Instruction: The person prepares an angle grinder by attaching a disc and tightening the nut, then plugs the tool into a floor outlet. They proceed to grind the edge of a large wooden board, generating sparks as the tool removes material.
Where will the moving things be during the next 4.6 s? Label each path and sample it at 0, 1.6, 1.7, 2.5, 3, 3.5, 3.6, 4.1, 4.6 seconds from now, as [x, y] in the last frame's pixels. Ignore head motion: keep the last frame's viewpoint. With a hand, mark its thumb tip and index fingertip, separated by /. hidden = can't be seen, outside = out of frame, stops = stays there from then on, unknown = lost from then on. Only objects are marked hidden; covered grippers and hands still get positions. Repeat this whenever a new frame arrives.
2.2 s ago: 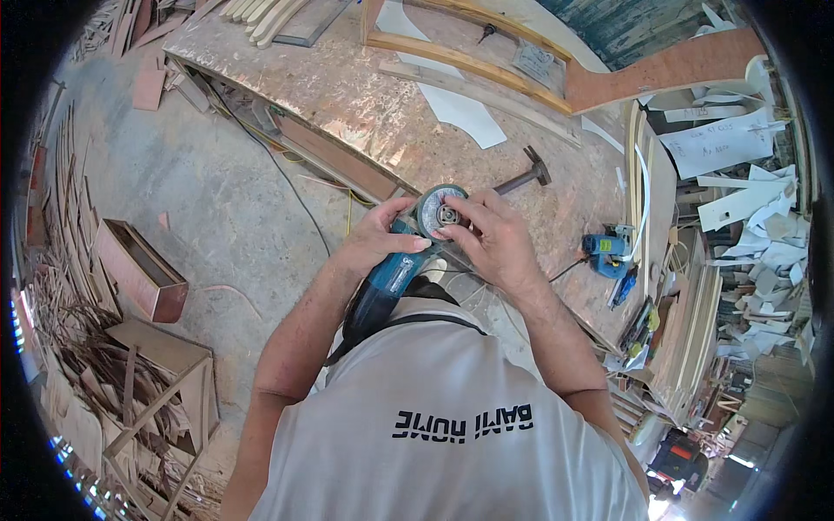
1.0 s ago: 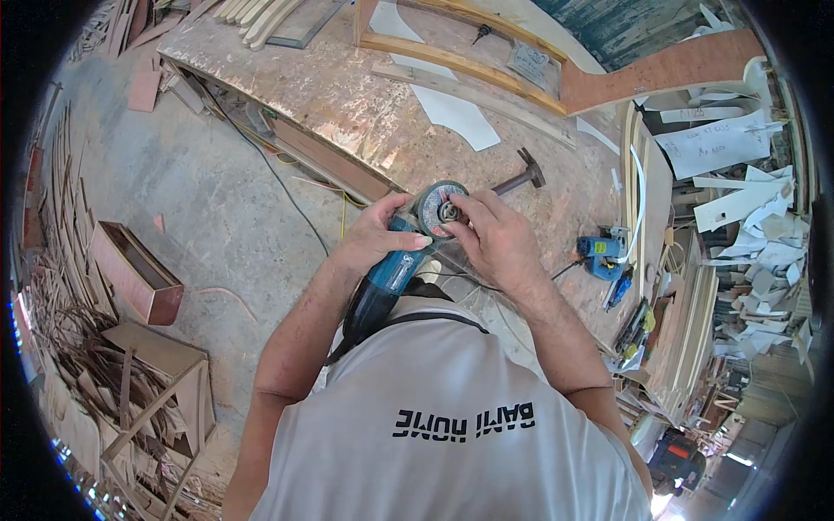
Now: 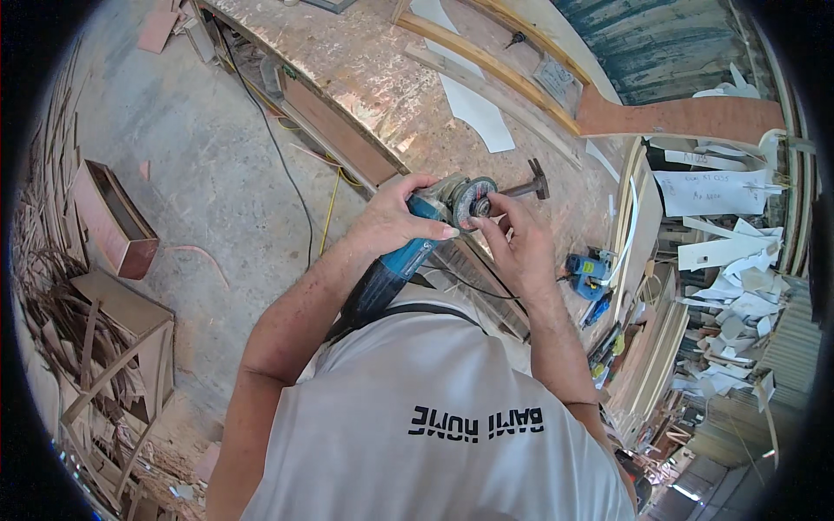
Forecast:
green grinding disc with label: [470, 202] [450, 209] [452, 210] [463, 223] [458, 221] stops
metal lock nut: [481, 206] [474, 221] [475, 221] [482, 229] [474, 227] [468, 227] [474, 225] [467, 227] [465, 226]
left hand: [450, 235]/[440, 191] [433, 243]/[434, 201] [434, 244]/[435, 202] [445, 252]/[441, 209] [443, 252]/[435, 211] [437, 249]/[431, 207] stops
right hand: [482, 222]/[492, 200] [463, 241]/[486, 225] [463, 240]/[485, 223] [479, 241]/[494, 227] [476, 246]/[489, 234] [466, 236]/[481, 220] [471, 232]/[487, 216] [461, 243]/[478, 220] [457, 240]/[474, 229]

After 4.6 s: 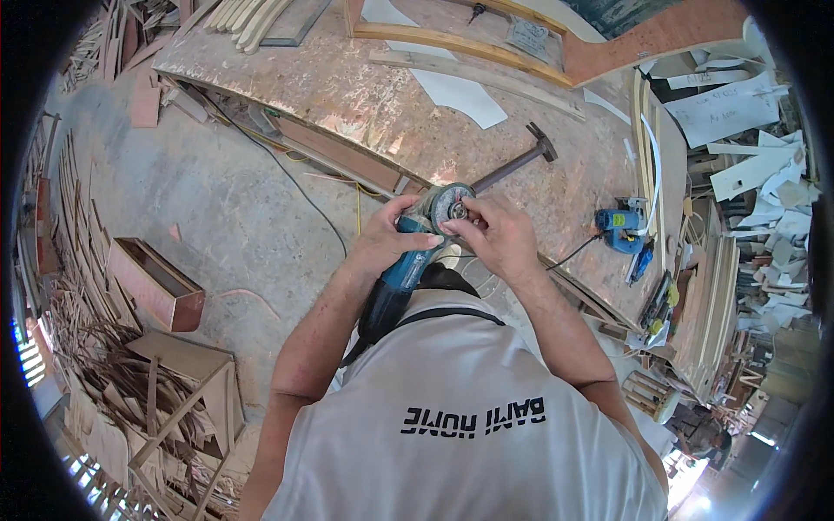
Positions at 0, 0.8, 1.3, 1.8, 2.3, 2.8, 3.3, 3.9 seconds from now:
teal angle grinder: [405, 271] [394, 273] [430, 267] [508, 285] [567, 288] [603, 295] [580, 241] [452, 120]
green grinding disc with label: [451, 208] [445, 207] [462, 215] [493, 218] [545, 229] [579, 244] [607, 238] [579, 262]
left hand: [438, 242]/[423, 204] [435, 239]/[425, 203] [445, 247]/[441, 216] [482, 241]/[484, 220] [539, 248]/[541, 230] [570, 255]/[573, 243] [562, 240]/[558, 229] [443, 113]/[438, 109]
right hand: [451, 226]/[468, 211] [454, 225]/[460, 203] [454, 235]/[468, 215] [498, 240]/[512, 224] [564, 256]/[577, 244] [610, 269]/[610, 261] [600, 257]/[591, 260] [569, 288]/[565, 294]

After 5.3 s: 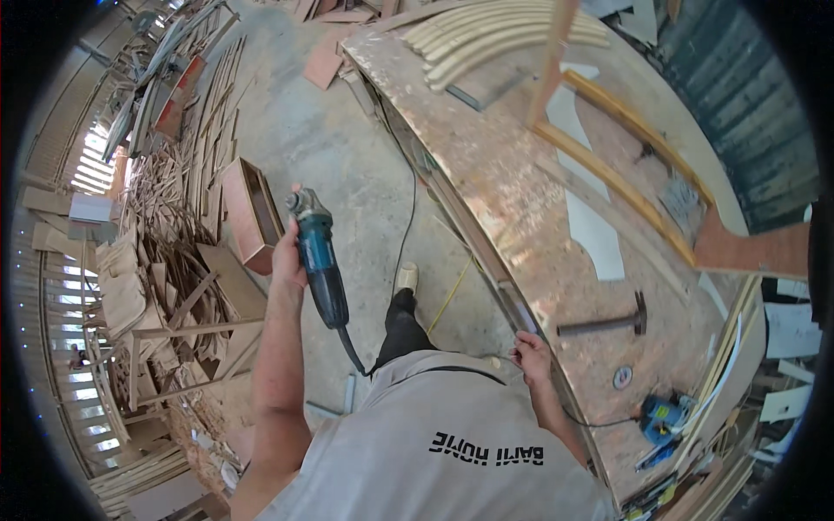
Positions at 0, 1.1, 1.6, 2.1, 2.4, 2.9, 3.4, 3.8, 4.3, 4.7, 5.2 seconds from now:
teal angle grinder: [317, 251] [382, 64] [384, 52] [377, 61] stops
metal lock nut: hidden [494, 278] [414, 332] [446, 422] [462, 463] hidden hidden hidden hidden hidden hidden
left hand: [291, 217]/[317, 218] [398, 56]/[399, 58] [402, 75]/[391, 77] [496, 213]/[497, 197] [542, 332]/[548, 328] [619, 328]/[622, 315] [566, 480]/[566, 468] [544, 515]/[541, 508] outside outside outside
right hand: [519, 342]/[519, 336] [489, 277]/[501, 282] [415, 334]/[423, 338] [423, 448]/[424, 439] [469, 472]/[471, 468] [392, 480]/[391, 477] outside outside outside outside outside

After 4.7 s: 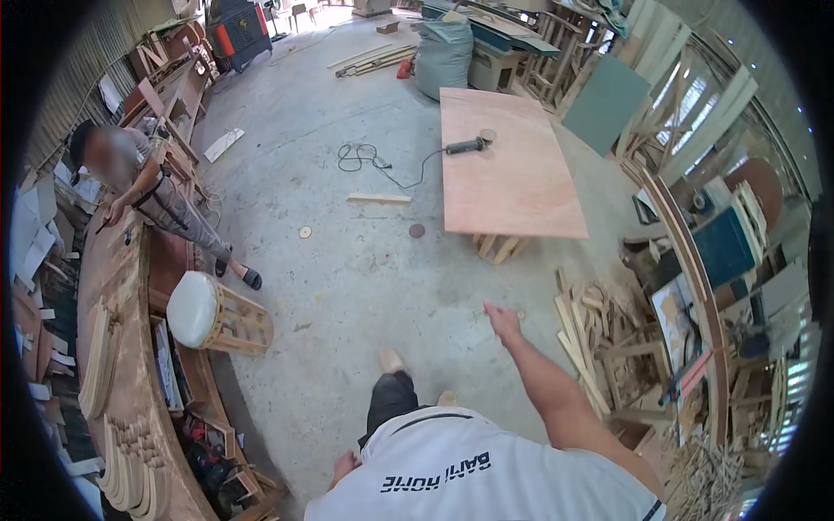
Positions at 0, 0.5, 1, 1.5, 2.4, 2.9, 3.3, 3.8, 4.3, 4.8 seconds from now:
dark gray angle grinder: [465, 146] [465, 146] [469, 157] [395, 120] outside outside outside hidden hidden hidden
orange sanding pad: [487, 135] [487, 135] [491, 141] [406, 110] outside outside outside hidden hidden hidden
left hand: [354, 446]/[356, 451] [289, 261]/[292, 266] [334, 296]/[337, 299] [375, 160]/[360, 165] [330, 473]/outside outside outside outside unknown
right hand: [485, 306]/[487, 315] [451, 200]/[452, 213] [464, 164]/[465, 178] [408, 159]/[406, 166] [251, 459]/[276, 472] outside outside outside unknown

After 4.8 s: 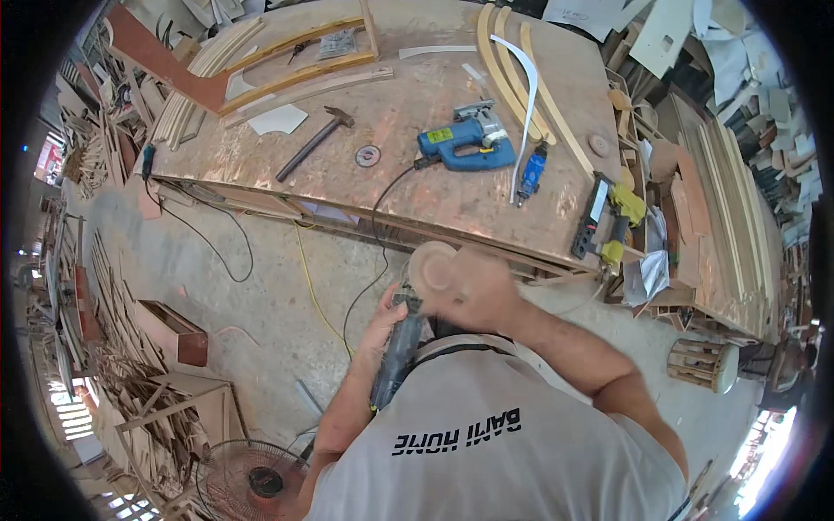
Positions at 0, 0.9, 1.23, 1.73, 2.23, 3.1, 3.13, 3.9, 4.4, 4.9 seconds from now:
green grinding disc with label: [367, 156] [367, 156] [367, 156] [367, 156] [367, 156] [367, 156] [367, 156] [324, 139] [311, 116] [307, 112]
dark gray angle grinder: [399, 349] [341, 214] [312, 191] [297, 187] [296, 188] [290, 179] [290, 182] [280, 192] [269, 165] [266, 161]
orange sanding pad: [434, 268] [397, 155] [373, 152] [361, 158] [357, 147] [360, 198] [361, 199] [332, 167] stops
left hand: [407, 306]/[404, 281] [357, 178]/[376, 178] [340, 164]/[366, 163] [324, 156]/[350, 158] [325, 157]/[349, 156] [299, 145]/[318, 158] [300, 147]/[318, 160] [296, 161]/[315, 161] [281, 132]/[312, 132] [277, 129]/[311, 127]
right hand: [435, 308]/[441, 276] [408, 144]/[414, 128] [369, 129]/[377, 124] [361, 151]/[376, 150] [367, 123]/[376, 123] [368, 192]/[389, 189] [367, 189]/[389, 183] [338, 131]/[340, 138] [313, 136]/[308, 125] [310, 132]/[303, 121]

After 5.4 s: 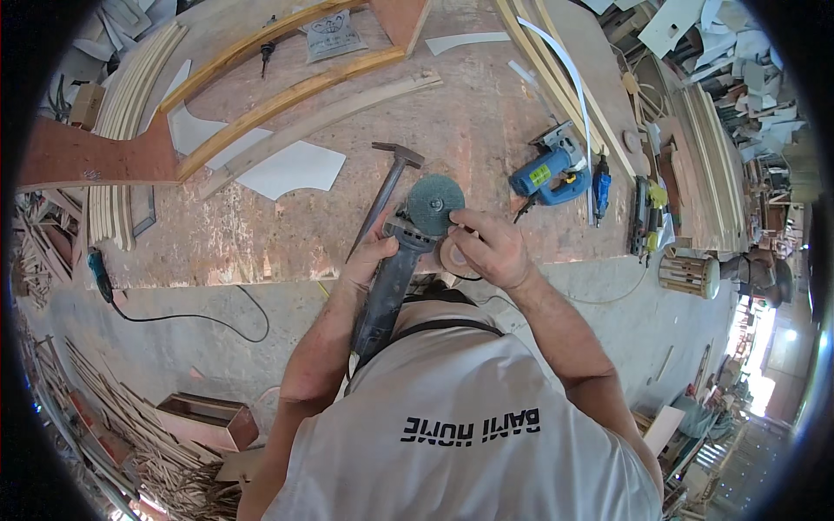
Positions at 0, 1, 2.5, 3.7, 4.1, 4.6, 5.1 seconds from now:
green grinding disc with label: [435, 204] [441, 207] [445, 212] [449, 210] [452, 209] [458, 204] [446, 202]
dark gray angle grinder: [388, 287] [392, 291] [399, 293] [396, 290] [398, 288] [407, 285] [396, 288]
left hand: [399, 243]/[411, 204] [403, 245]/[417, 206] [412, 249]/[420, 214] [417, 249]/[421, 207] [418, 247]/[422, 208] [427, 242]/[431, 205] [414, 242]/[418, 207]
right hand: [464, 242]/[461, 234] [463, 196]/[470, 201] [459, 225]/[460, 203] [456, 232]/[470, 204] [466, 219]/[478, 203] [468, 220]/[470, 202] [455, 219]/[453, 193]

